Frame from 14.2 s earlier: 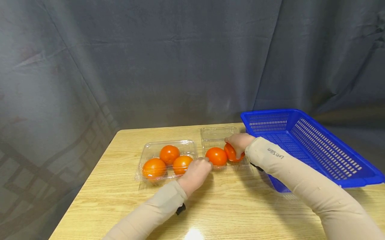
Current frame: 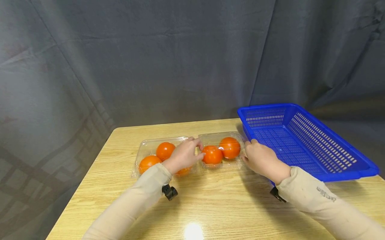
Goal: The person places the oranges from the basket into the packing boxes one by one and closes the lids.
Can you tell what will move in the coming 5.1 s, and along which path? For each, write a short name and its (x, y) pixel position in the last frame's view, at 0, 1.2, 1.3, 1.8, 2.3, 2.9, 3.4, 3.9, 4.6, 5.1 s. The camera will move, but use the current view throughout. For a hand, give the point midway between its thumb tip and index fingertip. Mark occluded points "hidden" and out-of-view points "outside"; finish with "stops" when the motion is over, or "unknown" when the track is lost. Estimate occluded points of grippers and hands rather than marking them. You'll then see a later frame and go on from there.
left hand: (205, 155) (205, 164) (205, 165) (205, 166) (204, 167) (203, 166) stops
right hand: (250, 156) (253, 158) (253, 157) (254, 160) (253, 163) stops

